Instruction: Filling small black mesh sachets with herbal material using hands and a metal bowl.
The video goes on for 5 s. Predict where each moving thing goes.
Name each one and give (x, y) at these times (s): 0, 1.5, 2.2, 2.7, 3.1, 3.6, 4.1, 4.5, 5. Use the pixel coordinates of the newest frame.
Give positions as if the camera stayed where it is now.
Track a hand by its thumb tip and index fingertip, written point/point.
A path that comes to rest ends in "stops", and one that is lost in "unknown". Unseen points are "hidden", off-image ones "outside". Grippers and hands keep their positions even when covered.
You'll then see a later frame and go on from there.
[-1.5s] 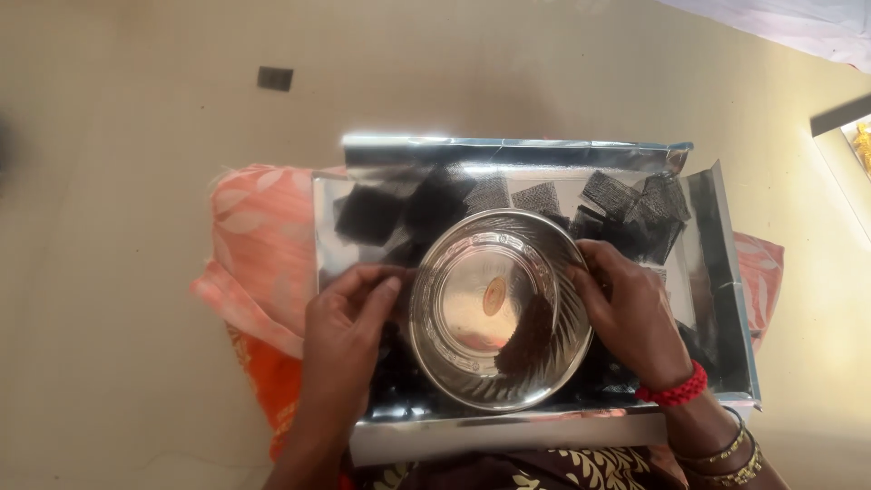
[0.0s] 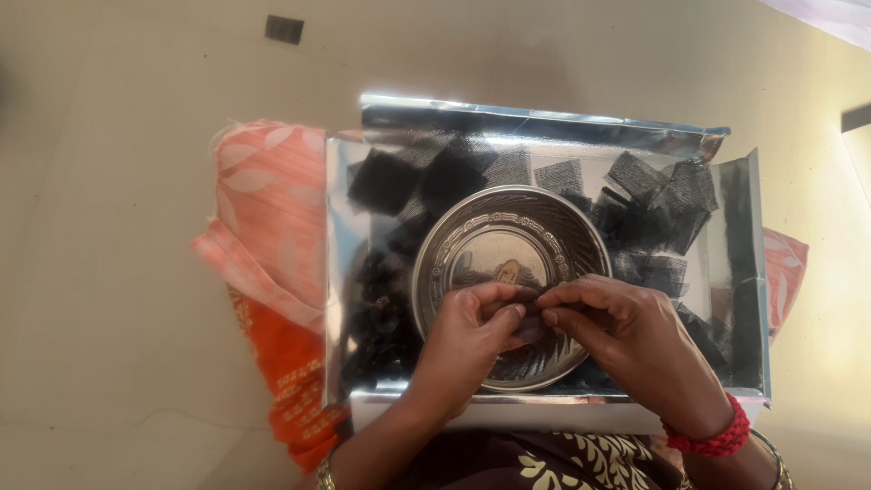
black mesh sachet square: (528, 313) (524, 314) (536, 314) (531, 319) (535, 317) (532, 314) (544, 316) (551, 324) (552, 325)
left hand: (520, 306)/(536, 298) (504, 300)/(519, 288) (515, 313)/(524, 292) (525, 331)/(527, 313) (528, 332)/(532, 315) (519, 326)/(524, 310) (537, 332)/(535, 298) (547, 331)/(540, 315) (539, 324)/(543, 311)
right hand: (556, 314)/(544, 298) (530, 358)/(541, 299) (550, 331)/(550, 318) (550, 336)/(546, 320) (548, 328)/(542, 307) (552, 327)/(546, 310) (557, 318)/(549, 305) (559, 325)/(544, 313) (557, 323)/(540, 314)

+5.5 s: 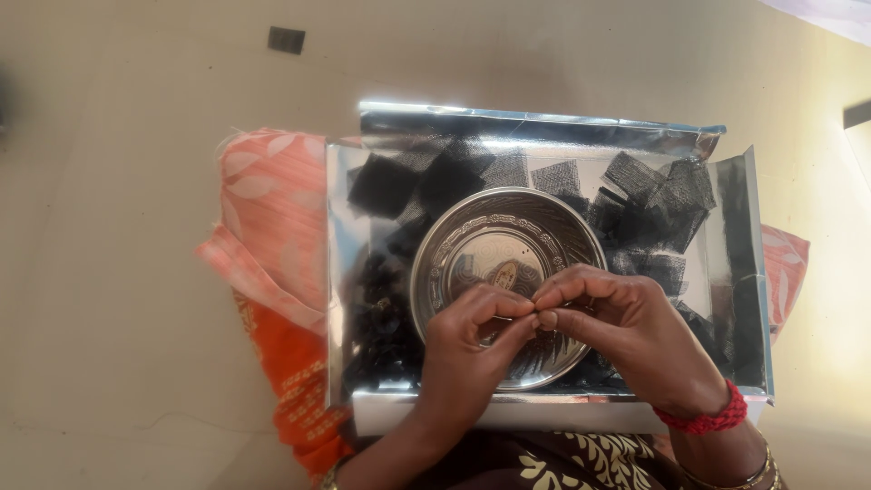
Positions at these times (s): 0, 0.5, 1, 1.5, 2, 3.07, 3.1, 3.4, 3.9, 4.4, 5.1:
black mesh sachet square: (538, 317) (533, 324) (527, 319) (542, 318) (540, 325) (549, 327) (549, 327) (548, 328) (536, 343) (553, 340) (447, 294)
left hand: (533, 322)/(529, 312) (525, 328)/(521, 312) (519, 321)/(518, 311) (530, 329)/(531, 315) (536, 340)/(532, 328) (543, 343)/(535, 331) (544, 342)/(538, 331) (541, 342)/(531, 326) (536, 353)/(521, 330) (552, 355)/(542, 347) (447, 305)/(446, 293)
right hand: (552, 319)/(537, 309) (543, 333)/(537, 319) (552, 349)/(532, 321) (560, 330)/(554, 319) (555, 327)/(543, 321) (562, 321)/(560, 300) (562, 319)/(561, 298) (566, 322)/(558, 289) (554, 356)/(534, 319) (563, 333)/(548, 309) (652, 258)/(654, 226)

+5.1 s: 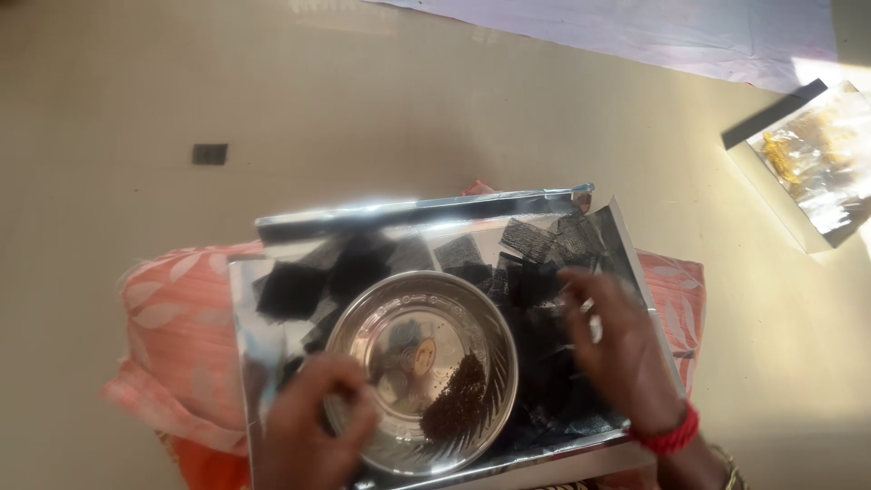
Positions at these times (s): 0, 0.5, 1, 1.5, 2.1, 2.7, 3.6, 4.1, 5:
round steel bowl: (422, 373) (422, 373) (422, 373) (418, 383) (414, 370) (420, 373) (410, 358) stops
silver foil cardboard tray: (446, 351) (446, 351) (446, 351) (449, 362) (460, 342) (454, 344) (428, 337) stops
black mesh sachet square: (365, 387) (315, 398) hidden hidden hidden hidden hidden hidden hidden
black mesh sachet square: hidden (577, 261) (587, 305) (612, 289) (598, 315) (607, 324) (525, 351) (400, 352) (411, 368)
left hand: (368, 397)/(362, 386) (318, 427)/(314, 401) (252, 366)/(225, 347) (255, 363)/(235, 347) (263, 352)/(242, 343) (266, 344)/(241, 322) (392, 357)/(367, 311) (399, 360)/(405, 345) (397, 367)/(414, 344)
right hand: (558, 311)/(555, 279) (589, 291)/(591, 261) (613, 305)/(599, 296) (631, 301)/(624, 295) (624, 311)/(622, 298) (629, 322)/(630, 310) (558, 360)/(546, 354) (458, 408)/(446, 389) (453, 402)/(441, 395)

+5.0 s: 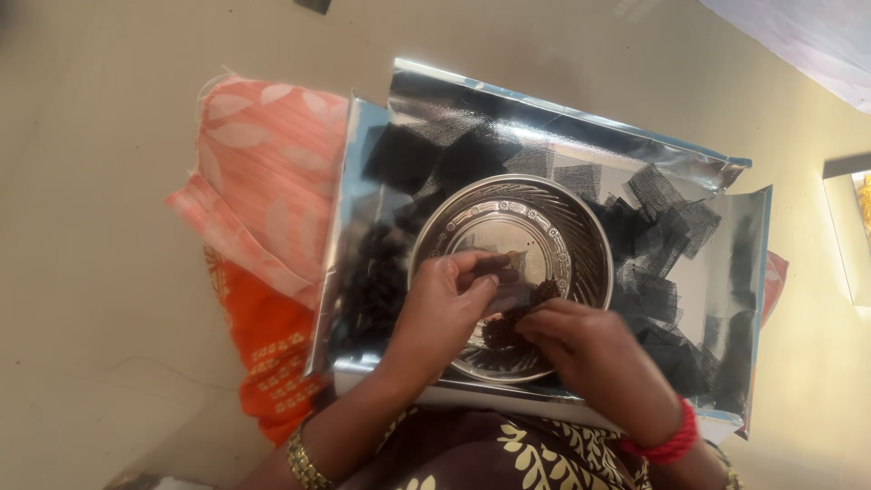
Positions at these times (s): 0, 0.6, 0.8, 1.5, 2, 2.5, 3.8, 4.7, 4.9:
black mesh sachet square: (505, 286) (513, 298) (512, 300) (522, 303) (521, 309) (542, 315) (552, 329) (566, 328) (561, 327)
left hand: (493, 279)/(514, 264) (509, 296)/(534, 293) (507, 298)/(535, 293) (504, 298)/(531, 290) (510, 308)/(533, 306) (527, 314)/(535, 312) (541, 338)/(545, 319) (552, 331)/(557, 307) (548, 328)/(555, 307)
right hand: (535, 335)/(521, 324) (541, 303)/(529, 289) (546, 300)/(526, 289) (578, 303)/(566, 286) (552, 327)/(538, 307) (564, 330)/(558, 311) (560, 335)/(553, 312) (573, 327)/(562, 314) (567, 329)/(552, 316)

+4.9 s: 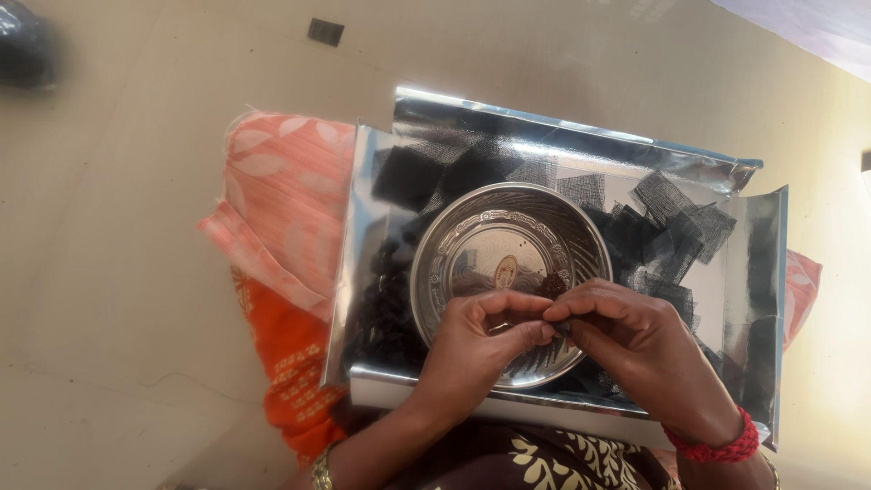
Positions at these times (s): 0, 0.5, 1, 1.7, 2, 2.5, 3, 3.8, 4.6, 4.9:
black mesh sachet square: (559, 328) (541, 317) (554, 319) (544, 327) (542, 331) (561, 332) (542, 336) (538, 334) (555, 345) (533, 345)
left hand: (546, 330)/(553, 310) (538, 317)/(541, 304) (539, 325)/(546, 310) (535, 330)/(537, 311) (533, 332)/(536, 318) (552, 346)/(548, 337) (542, 338)/(535, 321) (537, 340)/(525, 321) (550, 360)/(544, 347) (537, 345)/(523, 324)
right hand: (566, 331)/(551, 318) (553, 328)/(533, 312) (562, 323)/(552, 313) (560, 348)/(547, 322) (558, 354)/(548, 332) (577, 324)/(573, 306) (559, 357)/(537, 301) (574, 335)/(564, 291) (571, 339)/(554, 316) (561, 370)/(531, 314)

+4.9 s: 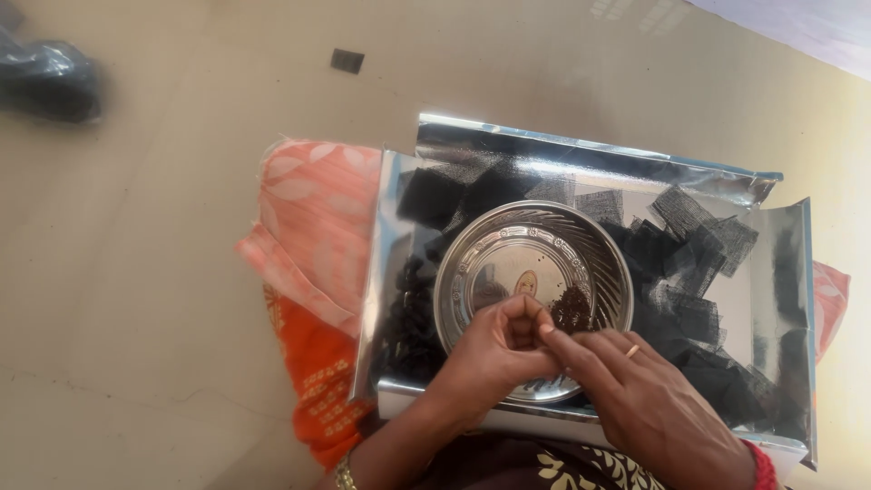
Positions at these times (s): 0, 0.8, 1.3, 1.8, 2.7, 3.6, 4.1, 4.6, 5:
round steel bowl: (533, 301) (533, 301) (533, 301) (533, 301) (518, 299) (529, 298) (520, 296) (520, 302) (514, 312)
black mesh sachet square: (559, 357) (504, 303) (441, 262) hidden hidden hidden hidden hidden hidden
bunch of black mesh squares: hidden hidden hidden (644, 376) (650, 382) (653, 331) (636, 364) (632, 326) (685, 313)
left hand: (563, 357)/(548, 336) (507, 310)/(503, 297) (438, 275)/(432, 257) (524, 320)/(525, 309) (568, 404)/(566, 392) (580, 410)/(579, 390) (573, 411)/(567, 394) (572, 413)/(572, 394) (567, 425)/(564, 411)
right hand: (589, 382)/(556, 326) (639, 343)/(630, 307) (675, 340)/(677, 309) (627, 384)/(627, 357) (648, 390)/(651, 371) (634, 371)/(629, 326) (625, 385)/(625, 365) (588, 364)/(597, 333) (700, 327)/(694, 315)

